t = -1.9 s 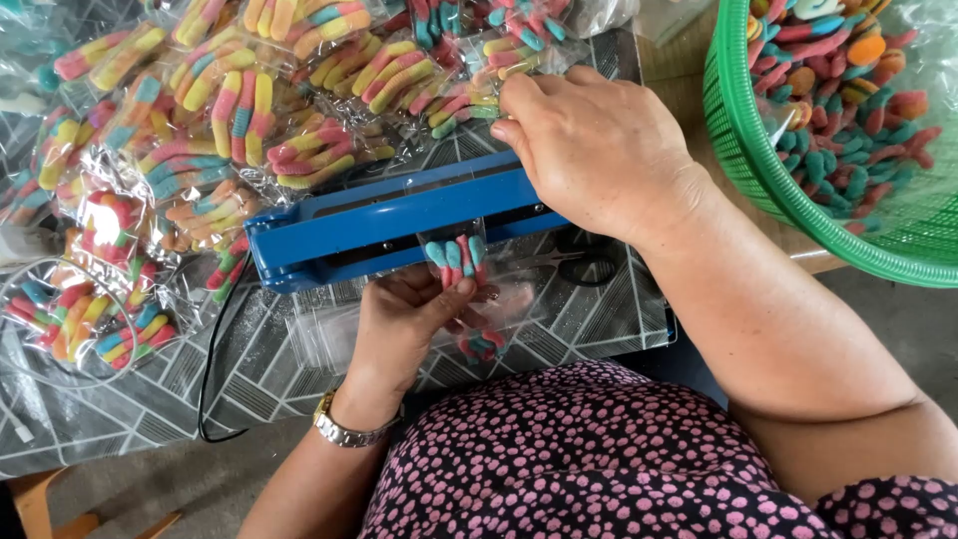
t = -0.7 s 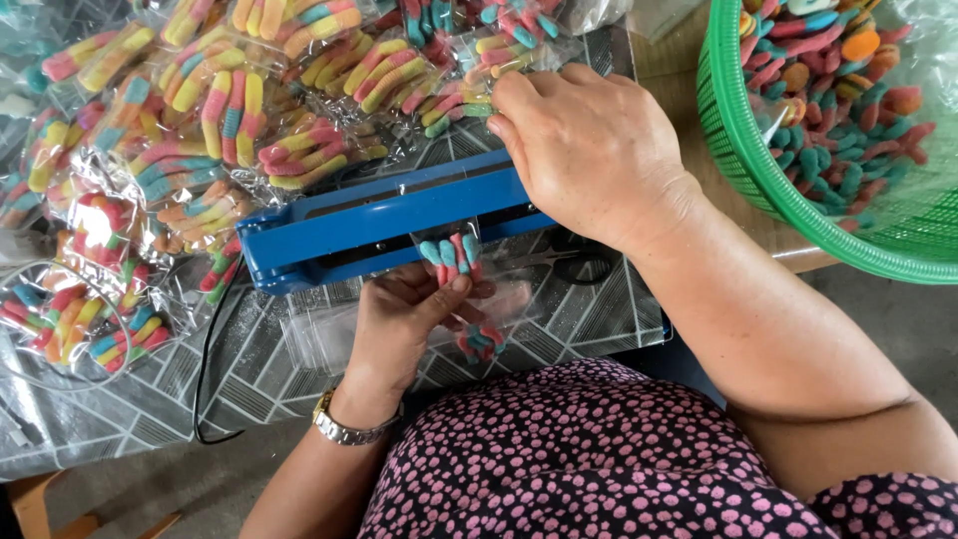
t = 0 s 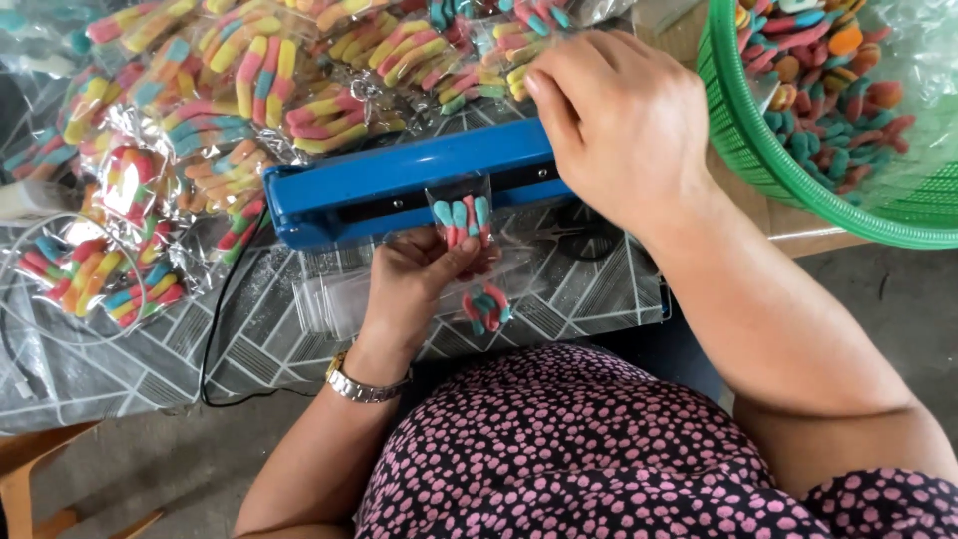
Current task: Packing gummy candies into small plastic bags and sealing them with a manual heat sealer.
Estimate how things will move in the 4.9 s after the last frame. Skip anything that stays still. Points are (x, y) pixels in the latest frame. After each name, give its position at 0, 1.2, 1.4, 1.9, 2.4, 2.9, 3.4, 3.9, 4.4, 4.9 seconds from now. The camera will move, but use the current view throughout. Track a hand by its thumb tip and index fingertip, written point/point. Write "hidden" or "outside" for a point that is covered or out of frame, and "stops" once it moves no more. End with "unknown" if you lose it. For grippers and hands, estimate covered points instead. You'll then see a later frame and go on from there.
clear two-section bag of pink and blue gummies: (472, 258) (460, 259) (463, 264) (466, 258) (463, 264) (491, 261) (497, 252) (494, 265) (531, 283) (533, 280)
black scissors: (569, 234) (569, 234) (569, 234) (569, 234) (569, 234) (569, 234) (575, 247) (619, 278) (612, 325) (613, 323)
left hand: (476, 244)/(482, 244) (472, 249)/(476, 250) (472, 252)/(474, 253) (473, 246)/(480, 246) (499, 247)/(477, 263) (486, 284)/(463, 200) (492, 298)/(510, 232) (484, 306)/(509, 216) (523, 319)/(567, 227) (528, 316)/(568, 223)
right hand: (539, 67)/(548, 86) (480, 224)/(441, 183) (462, 226)/(424, 186) (509, 165)/(534, 189) (471, 230)/(456, 241) (639, 203)/(645, 190) (601, 258)/(592, 222) (636, 312)/(618, 264) (621, 370)/(587, 316) (621, 370)/(598, 322)

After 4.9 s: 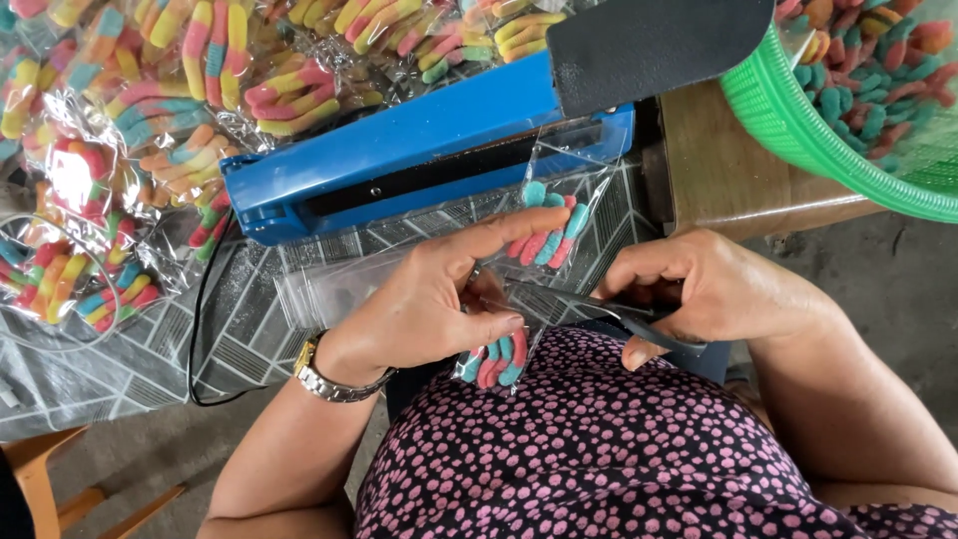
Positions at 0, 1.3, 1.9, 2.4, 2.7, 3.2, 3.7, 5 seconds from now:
black scissors: (617, 314) (610, 313) (615, 331) (552, 240) (560, 229) (584, 234) stops
right hand: (625, 367)/(600, 314) (609, 359)/(581, 316) (626, 385)/(583, 337) (592, 255)/(574, 224) (585, 276)/(570, 207) (587, 294)/(569, 282) (721, 350)/(725, 339) (503, 292)/(503, 221)

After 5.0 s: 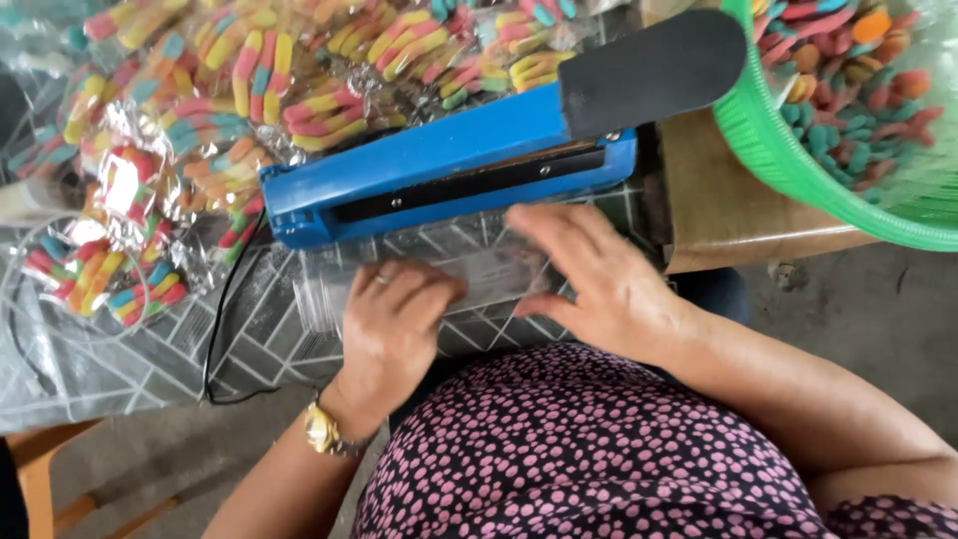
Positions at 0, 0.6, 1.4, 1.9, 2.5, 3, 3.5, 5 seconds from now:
long clear plastic bag: (472, 280) (539, 267) (539, 262) (527, 271) (569, 270) (561, 274) stops
bunch of pink and blue gummy worms: hidden hidden hidden hidden hidden (898, 41) (894, 98) (902, 88)
left hand: (445, 283)/(462, 290) (497, 297)/(492, 292) (524, 266)/(527, 267) (504, 278)/(507, 279) (567, 267)/(571, 277) (551, 256)/(554, 263) (555, 263)/(559, 268) (557, 267)/(562, 270)
right hand: (509, 298)/(512, 231) (613, 246)/(629, 270) (909, 33)/(888, 6) (860, 2)/(818, 8) (850, 58)/(808, 21) (911, 61)/(923, 42) (903, 98)/(892, 98) (881, 101)/(881, 79)

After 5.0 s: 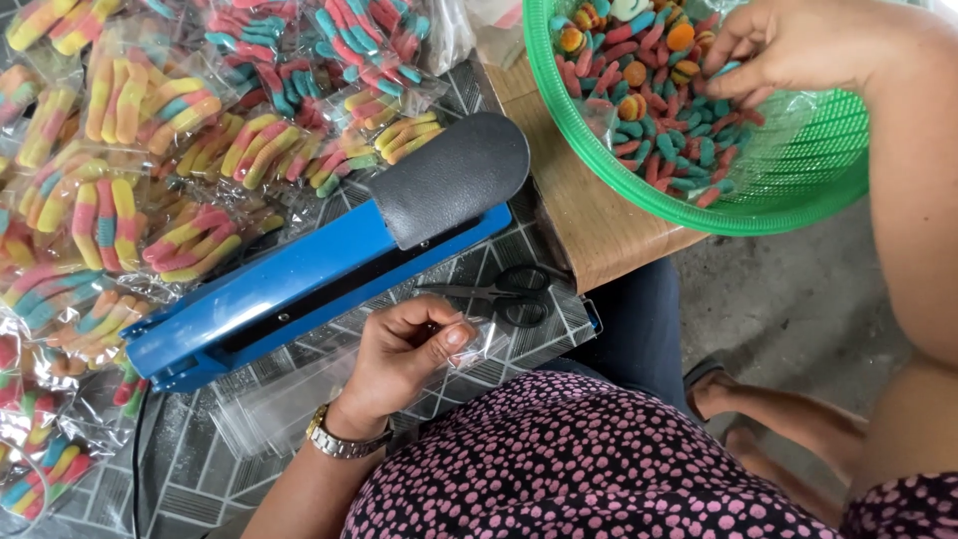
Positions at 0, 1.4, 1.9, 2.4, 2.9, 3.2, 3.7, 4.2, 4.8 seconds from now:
long clear plastic bag: (472, 343) (474, 344) (439, 398) (455, 373) (473, 377) (459, 358) (448, 348) (445, 351) (447, 339)
bunch of pink and blue gummy worms: (728, 78) (711, 87) (490, 294) (475, 276) (479, 270) (488, 268) (485, 295) (470, 317) (467, 308)
left hand: (462, 334)/(469, 334) (459, 334)/(469, 330) (433, 370)/(454, 371) (448, 362)/(462, 352) (478, 375)/(485, 365) (446, 355)/(453, 356) (425, 350)/(449, 339) (434, 347)/(453, 319) (465, 348)/(455, 300)
right hand: (715, 93)/(709, 73) (733, 74)/(702, 68) (503, 299)/(490, 282) (476, 288)/(472, 265) (471, 290)/(478, 258) (482, 289)/(482, 260) (506, 303)/(496, 274) (489, 328)/(472, 306) (476, 312)/(455, 291)

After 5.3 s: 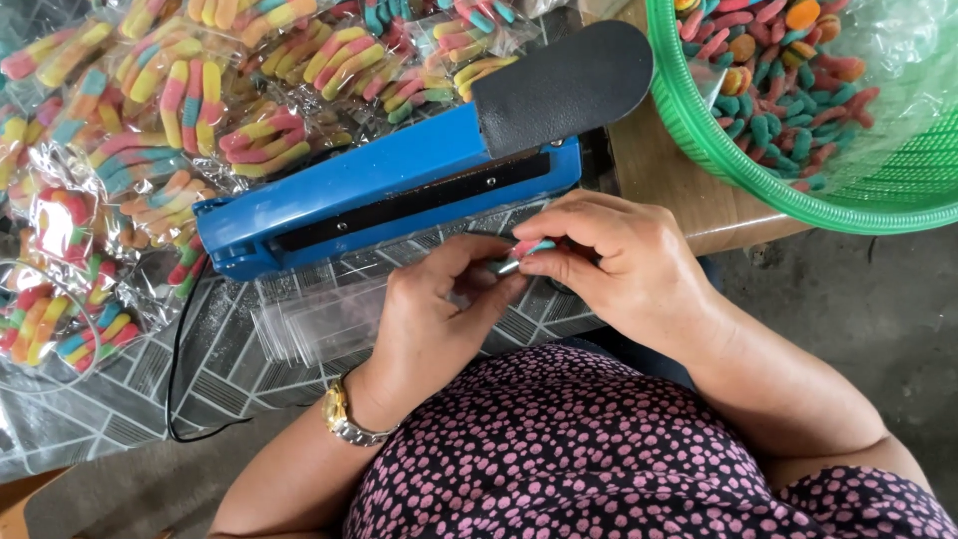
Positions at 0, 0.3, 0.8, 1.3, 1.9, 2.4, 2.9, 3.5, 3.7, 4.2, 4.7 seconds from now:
long clear plastic bag: (500, 273) (502, 274) (510, 276) (510, 263) (523, 271) (518, 267) (528, 276) (554, 278) (557, 277) (522, 280) (559, 265)
bunch of pink and blue gummy worms: (522, 253) (523, 262) (519, 270) (513, 250) (517, 249) (516, 256) (527, 270) (553, 274) (555, 274) (519, 277) (515, 288)
left hand: (518, 281)/(514, 250) (523, 285)/(520, 258) (543, 291)/(517, 216) (536, 277)/(510, 201) (537, 274)/(506, 181) (545, 303)/(523, 209) (545, 302)/(556, 274) (538, 303)/(564, 272) (539, 296)/(554, 265) (536, 312)/(523, 232) (537, 306)/(538, 288)
right hand: (523, 263)/(514, 232) (532, 264)/(511, 245) (539, 267)/(514, 248) (541, 248)/(516, 228) (530, 239)/(526, 228) (533, 237)/(534, 231) (543, 254)/(556, 261) (563, 286)/(586, 281) (589, 291)/(601, 292) (559, 286)/(580, 299) (661, 232)/(670, 253)

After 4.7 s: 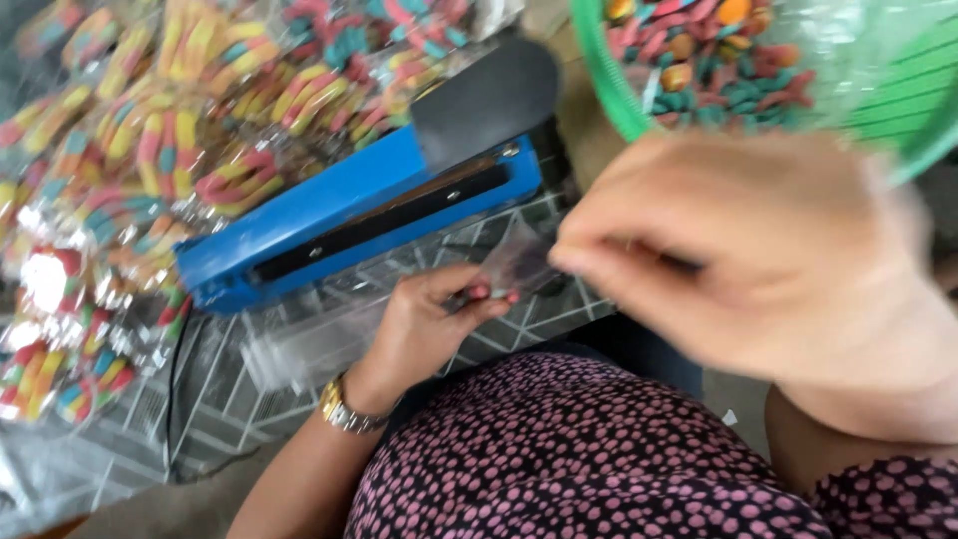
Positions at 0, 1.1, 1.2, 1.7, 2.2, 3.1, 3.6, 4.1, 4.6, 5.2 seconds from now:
long clear plastic bag: (515, 265) (474, 229) (475, 230) (475, 230) (474, 231) (475, 229) (476, 233) (487, 234) (496, 232) (523, 241)
bunch of pink and blue gummy worms: hidden hidden hidden hidden hidden (756, 60) (736, 58) (717, 55) (730, 42) (765, 44)
left hand: (510, 309)/(509, 291) (486, 297)/(498, 279) (486, 299)/(497, 280) (487, 300)/(497, 283) (486, 302)/(497, 284) (488, 301)/(501, 285) (489, 302)/(499, 284) (492, 309)/(503, 288) (494, 310)/(505, 290) (499, 317)/(510, 294)
right hand: (582, 222)/(594, 240) (782, 102)/(714, 68) (773, 100)/(714, 72) (778, 88)/(725, 67) (764, 105)/(722, 58) (741, 85)/(731, 67) (742, 82)/(699, 67) (704, 79)/(685, 59) (729, 55)/(710, 34) (767, 42)/(754, 33)

